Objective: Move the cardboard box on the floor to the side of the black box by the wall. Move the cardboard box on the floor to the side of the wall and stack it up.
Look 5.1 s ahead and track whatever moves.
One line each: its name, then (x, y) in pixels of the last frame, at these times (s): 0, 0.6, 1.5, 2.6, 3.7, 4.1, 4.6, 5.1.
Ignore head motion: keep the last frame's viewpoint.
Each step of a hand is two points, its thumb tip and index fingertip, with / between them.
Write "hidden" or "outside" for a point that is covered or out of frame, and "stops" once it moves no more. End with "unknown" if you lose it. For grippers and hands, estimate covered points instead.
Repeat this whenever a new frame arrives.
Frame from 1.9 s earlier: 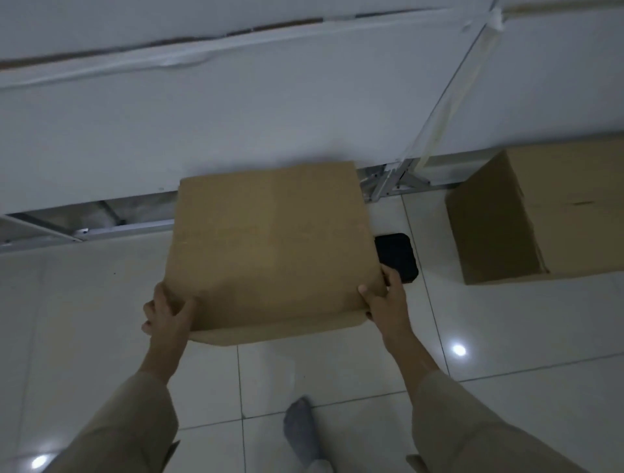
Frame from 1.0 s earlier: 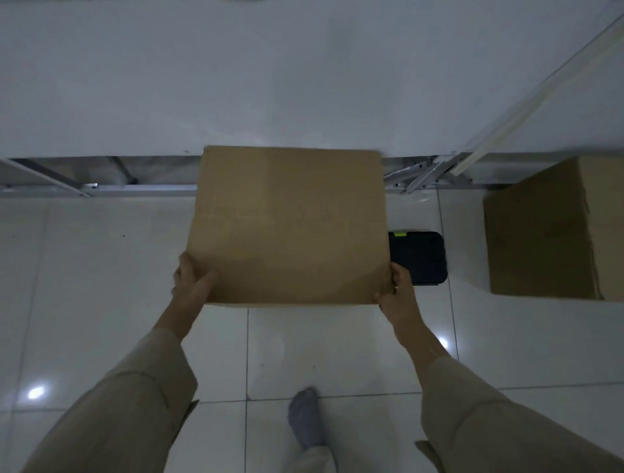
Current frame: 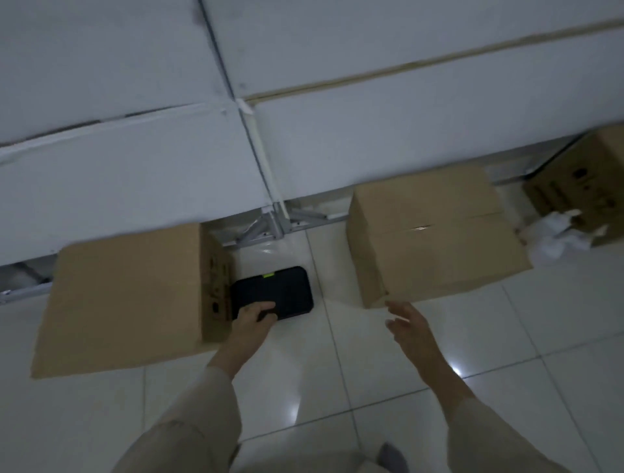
brown cardboard box with clear-taped seam: (434, 234) (434, 234) (414, 236) (117, 256) outside outside outside outside
left hand: (280, 310)/(282, 301) (390, 258)/(381, 252) (390, 236)/(359, 240) outside outside outside outside outside
right hand: (395, 324)/(394, 306) (522, 288)/(523, 275) (511, 244)/(515, 239) (242, 247)/(244, 226) (32, 292)/(75, 264) (56, 304)/(77, 275) (84, 292)/(101, 267) (92, 289)/(117, 266)

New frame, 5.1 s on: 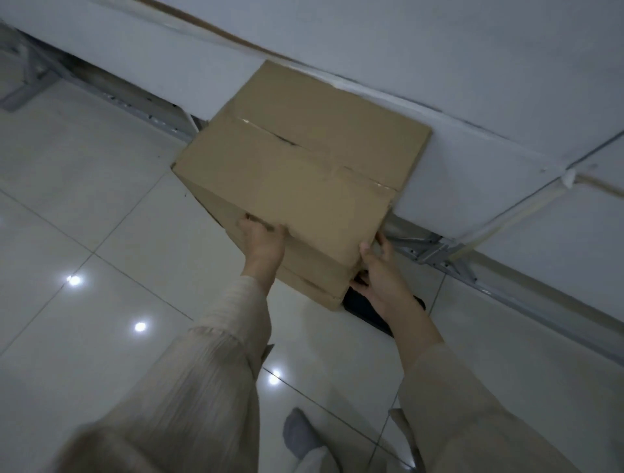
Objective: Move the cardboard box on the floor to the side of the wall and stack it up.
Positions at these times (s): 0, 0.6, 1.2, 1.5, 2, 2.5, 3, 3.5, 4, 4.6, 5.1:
brown cardboard box with clear-taped seam: (302, 171) (406, 211) stops
left hand: (285, 223)/(253, 215) outside unknown
right hand: (361, 241)/(372, 229) outside unknown

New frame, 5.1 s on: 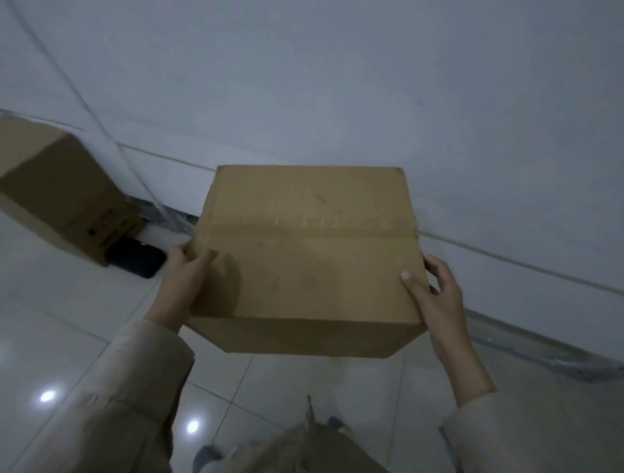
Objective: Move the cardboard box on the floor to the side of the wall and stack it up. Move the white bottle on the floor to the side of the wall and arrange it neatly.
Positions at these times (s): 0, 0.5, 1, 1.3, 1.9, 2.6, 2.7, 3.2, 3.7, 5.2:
brown cardboard box with brown tape: (310, 256) (21, 278) outside outside outside outside outside outside stops
left hand: (207, 246)/(183, 240) outside outside outside outside outside outside outside outside outside
right hand: (399, 273)/(410, 253) (126, 265)/(144, 238) outside outside outside outside outside outside outside outside

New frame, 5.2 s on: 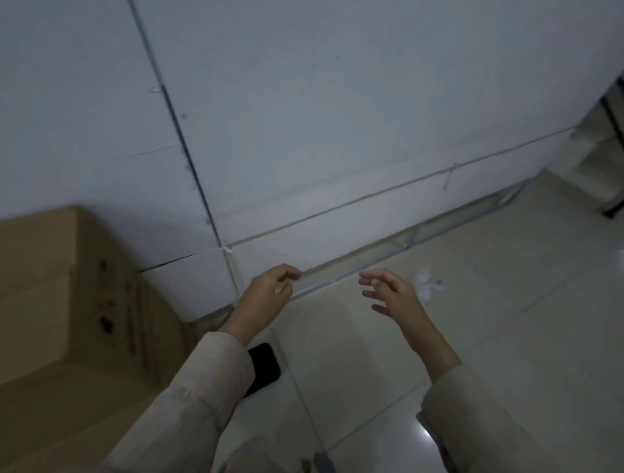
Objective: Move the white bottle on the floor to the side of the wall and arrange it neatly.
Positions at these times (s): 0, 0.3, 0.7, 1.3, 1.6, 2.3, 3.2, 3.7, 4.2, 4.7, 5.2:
white pump bottle: hidden hidden (425, 296) (425, 296) (425, 296) (403, 298) (293, 335) (226, 348) (212, 339) (211, 342) (217, 343)
white pump bottle: hidden hidden (439, 290) (439, 290) (439, 290) (417, 305) (321, 323) (255, 329) (230, 336) stops
left hand: (294, 284)/(307, 276) (385, 258)/(395, 256) (444, 234)/(454, 233) (426, 286)/(432, 282) (423, 302)/(420, 285) (407, 304)/(402, 289) (292, 330)/(278, 329) (230, 343)/(214, 346) (219, 336)/(201, 340) (226, 345)/(212, 347) (305, 288)/(306, 286)
right hand: (380, 282)/(365, 277) (471, 277)/(460, 269) (506, 252)/(499, 246) (459, 290)/(458, 285) (440, 299)/(450, 283) (416, 304)/(419, 296) (319, 326)/(314, 315) (254, 333)/(252, 319) (231, 339)/(227, 325) (232, 341)/(230, 321) (325, 302)/(319, 299)

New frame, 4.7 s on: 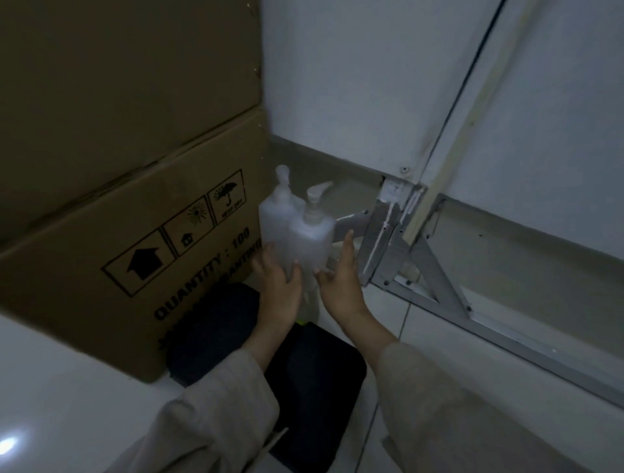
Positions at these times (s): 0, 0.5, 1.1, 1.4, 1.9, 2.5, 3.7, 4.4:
white pump bottle with amber liquid: outside outside outside outside outside (465, 273) (347, 254) (347, 261)
black case with green latch: (288, 375) (288, 375) (288, 375) (288, 375) (288, 375) (288, 375) (288, 375) (278, 352)
left hand: (296, 260)/(273, 239) outside unknown
right hand: (314, 266)/(349, 230) outside unknown

